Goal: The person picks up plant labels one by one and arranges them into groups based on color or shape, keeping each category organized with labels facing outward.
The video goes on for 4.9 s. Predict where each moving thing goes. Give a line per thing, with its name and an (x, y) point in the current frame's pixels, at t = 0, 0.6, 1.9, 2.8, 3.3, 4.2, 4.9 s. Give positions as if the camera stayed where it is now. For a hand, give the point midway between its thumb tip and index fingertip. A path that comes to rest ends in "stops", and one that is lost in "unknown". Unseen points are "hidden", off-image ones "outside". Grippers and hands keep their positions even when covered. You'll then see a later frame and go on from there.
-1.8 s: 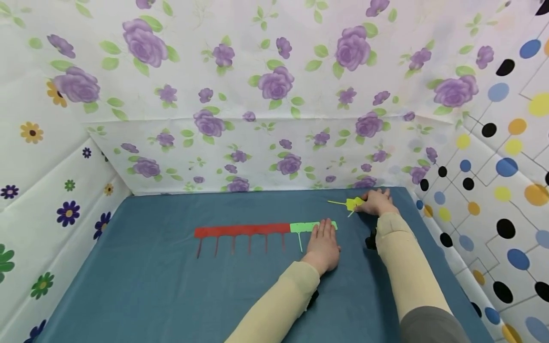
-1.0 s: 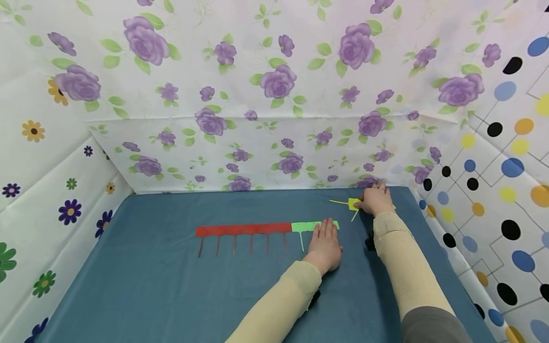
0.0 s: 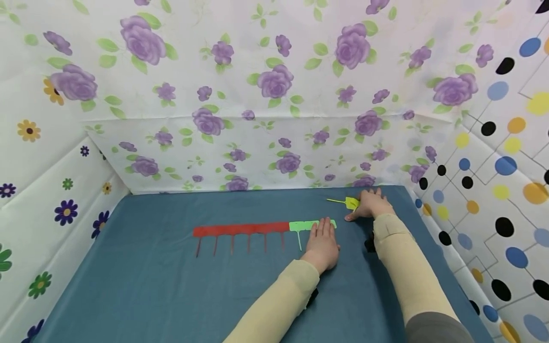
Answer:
yellow plant label: (355, 202) (356, 201) (359, 201) (363, 212) (355, 221) (343, 225) (342, 225)
right hand: (347, 206) (349, 203) (353, 200) (361, 209) (352, 213) (343, 217) (342, 217)

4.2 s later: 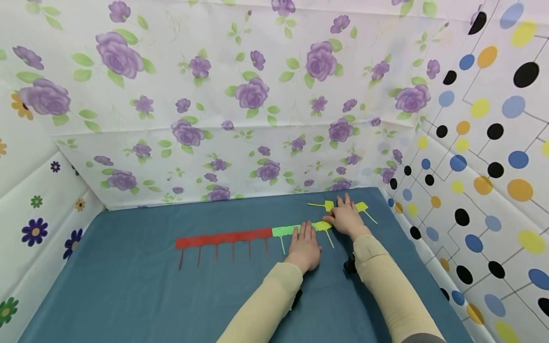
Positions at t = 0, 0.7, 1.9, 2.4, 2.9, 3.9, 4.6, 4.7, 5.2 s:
right hand: (323, 219) (322, 219) (333, 214) (341, 214) (341, 216) (327, 206) stops

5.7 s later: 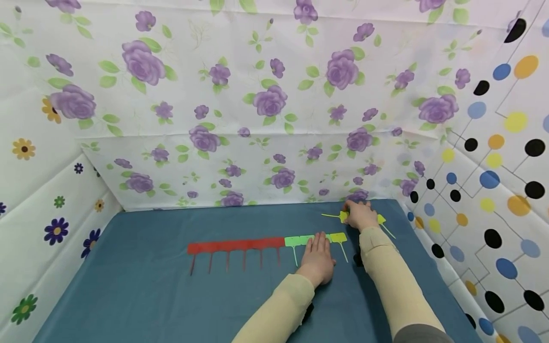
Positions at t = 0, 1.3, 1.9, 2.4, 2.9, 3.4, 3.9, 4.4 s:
yellow plant label: (343, 217) (345, 216) (345, 215) (358, 206) (373, 203) (379, 206) (371, 216) (358, 231)
right hand: (338, 214) (343, 220) (345, 220) (355, 213) (372, 208) (380, 207) (372, 214) (357, 223)

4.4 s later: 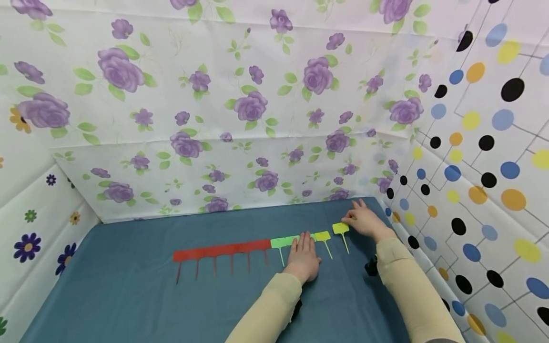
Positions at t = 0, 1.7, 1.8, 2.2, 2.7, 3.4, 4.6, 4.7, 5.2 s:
right hand: (339, 221) (334, 225) (334, 225) (335, 226) (335, 226) (343, 220) (354, 214) stops

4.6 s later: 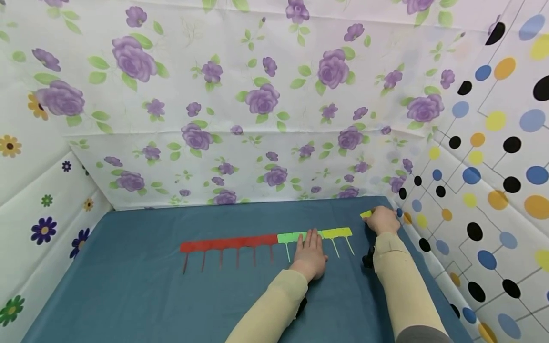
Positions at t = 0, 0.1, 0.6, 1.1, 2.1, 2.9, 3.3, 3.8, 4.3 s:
yellow plant label: (366, 215) (366, 216) (369, 214) (373, 220) (361, 230) stops
right hand: (363, 213) (363, 213) (365, 213) (372, 219) (360, 228) (361, 230) stops

